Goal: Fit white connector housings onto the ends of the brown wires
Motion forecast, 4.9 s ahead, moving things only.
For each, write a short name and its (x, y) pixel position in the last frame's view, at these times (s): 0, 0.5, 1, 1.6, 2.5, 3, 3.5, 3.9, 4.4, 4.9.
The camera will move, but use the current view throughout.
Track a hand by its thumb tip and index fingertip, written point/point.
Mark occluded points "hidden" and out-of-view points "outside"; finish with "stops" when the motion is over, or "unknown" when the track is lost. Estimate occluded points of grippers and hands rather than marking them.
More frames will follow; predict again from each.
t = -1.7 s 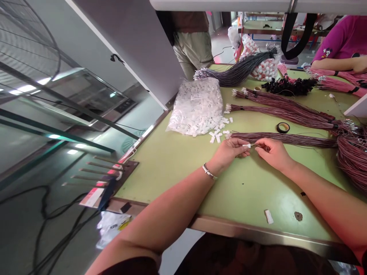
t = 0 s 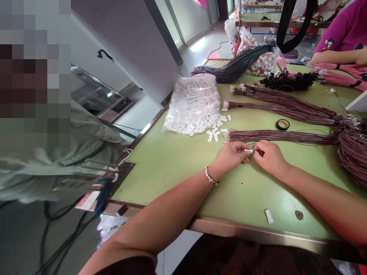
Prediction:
white connector housing: (249, 151) (246, 153) (243, 160) (239, 159) stops
white connector housing: (268, 216) (268, 216) (254, 177) (242, 144) (245, 147) (243, 145) (248, 148) (245, 147) stops
small bunch of brown wires: (255, 151) (254, 152) (260, 146) (255, 144) (253, 148) stops
right hand: (257, 152)/(257, 156) (256, 152)/(255, 155) (264, 144)/(258, 128) (256, 144)/(255, 148) (255, 149)/(255, 154) (255, 148)/(256, 155) (254, 150)/(255, 155) (255, 150)/(253, 152) (253, 145)/(256, 154) (252, 149)/(255, 153)

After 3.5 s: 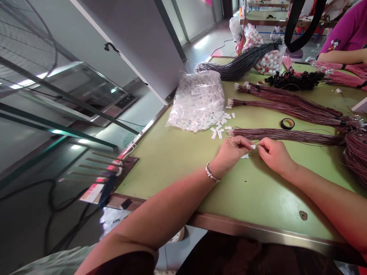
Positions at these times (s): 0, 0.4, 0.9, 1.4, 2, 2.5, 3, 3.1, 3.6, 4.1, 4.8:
left hand: (254, 149)/(250, 149) (251, 147)/(245, 147) (251, 147)/(246, 149) (252, 148)/(246, 151) (253, 151)/(250, 155) (253, 154)/(251, 157) (252, 148)/(245, 152) (252, 149)/(246, 154) (246, 161)/(253, 167) (244, 153)/(253, 152) (209, 118)/(210, 120)
right hand: (258, 148)/(259, 153) (259, 148)/(258, 150) (258, 144)/(261, 153) (257, 147)/(259, 151) (256, 149)/(258, 154) (261, 151)/(259, 155) (261, 149)/(259, 153) (262, 149)/(260, 153) (264, 150)/(262, 153) (241, 144)/(239, 140) (243, 134)/(246, 137)

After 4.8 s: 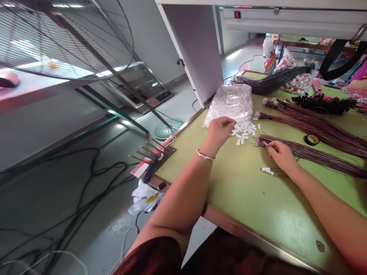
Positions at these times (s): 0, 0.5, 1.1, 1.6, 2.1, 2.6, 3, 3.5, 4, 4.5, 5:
small bunch of brown wires: (268, 146) (272, 147) (274, 149) (273, 150) (270, 151) (271, 151) (273, 148) (271, 150) (272, 151) (271, 149) (272, 153)
left hand: (241, 128)/(241, 129) (241, 141)/(243, 143) (263, 148)/(262, 148) (265, 153)/(266, 152) (266, 155)/(265, 154) (241, 138)/(243, 137) (238, 139)/(242, 138) (261, 149)/(261, 147) (264, 150)/(262, 148) (267, 153)/(265, 151) (266, 155)/(265, 153)
right hand: (268, 148)/(269, 151) (269, 150)/(270, 152) (273, 150)/(274, 153) (270, 152)/(271, 154) (267, 154)/(268, 155) (268, 153)/(268, 152) (272, 151)/(268, 154) (270, 153)/(271, 155) stops

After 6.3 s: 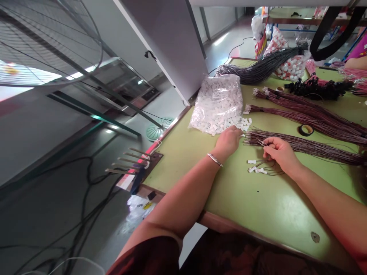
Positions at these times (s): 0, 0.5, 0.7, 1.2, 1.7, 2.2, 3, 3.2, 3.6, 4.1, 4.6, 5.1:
right hand: (263, 148)/(262, 146) (264, 148)/(265, 151) (264, 148)/(267, 152) (266, 148)/(268, 151) (266, 149)/(268, 152) (265, 152)/(265, 154) (266, 152)/(268, 154) (266, 151)/(269, 154) (267, 151)/(270, 154) (265, 153)/(266, 155) stops

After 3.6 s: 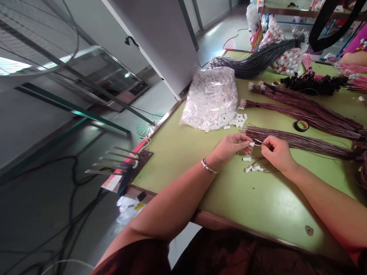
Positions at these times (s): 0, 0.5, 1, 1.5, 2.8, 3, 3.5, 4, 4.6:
white connector housing: (252, 144) (253, 149) (253, 149) (255, 148) (249, 154) (249, 154) (249, 154) (249, 154) hidden
white connector housing: hidden hidden hidden hidden hidden hidden (246, 142) (249, 144) (253, 147)
left hand: (253, 144)/(251, 143) (256, 151)/(253, 147) (258, 151)/(254, 148) (256, 148)/(253, 147) (240, 140)/(241, 141) (227, 129)/(230, 130) (246, 140)/(246, 141) (251, 144)/(251, 144) (256, 146)/(253, 147)
right hand: (263, 148)/(266, 151) (261, 150)/(262, 152) (261, 151)/(261, 153) (261, 150)/(259, 152) (262, 139)/(259, 139) (260, 141)/(258, 143) (262, 145)/(261, 149) (260, 146)/(259, 149) (261, 149)/(259, 152)

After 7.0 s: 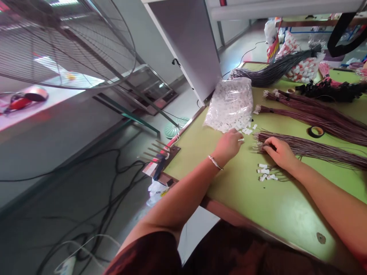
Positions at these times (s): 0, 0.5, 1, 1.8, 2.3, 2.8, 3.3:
white connector housing: hidden hidden (258, 140) (258, 147) (262, 147) (263, 149) (262, 145)
small bunch of brown wires: (263, 145) (268, 141) (270, 139) (271, 140) (268, 141) stops
left hand: (241, 140)/(242, 139) (240, 136)/(244, 137) (261, 141)/(260, 139) (261, 143)/(258, 142) (266, 144)/(264, 146) (267, 146)/(264, 147) (264, 141)/(261, 143)
right hand: (264, 148)/(264, 148) (266, 145)/(267, 145) (269, 142)/(271, 144) (272, 143)/(276, 146) (269, 142)/(271, 148) stops

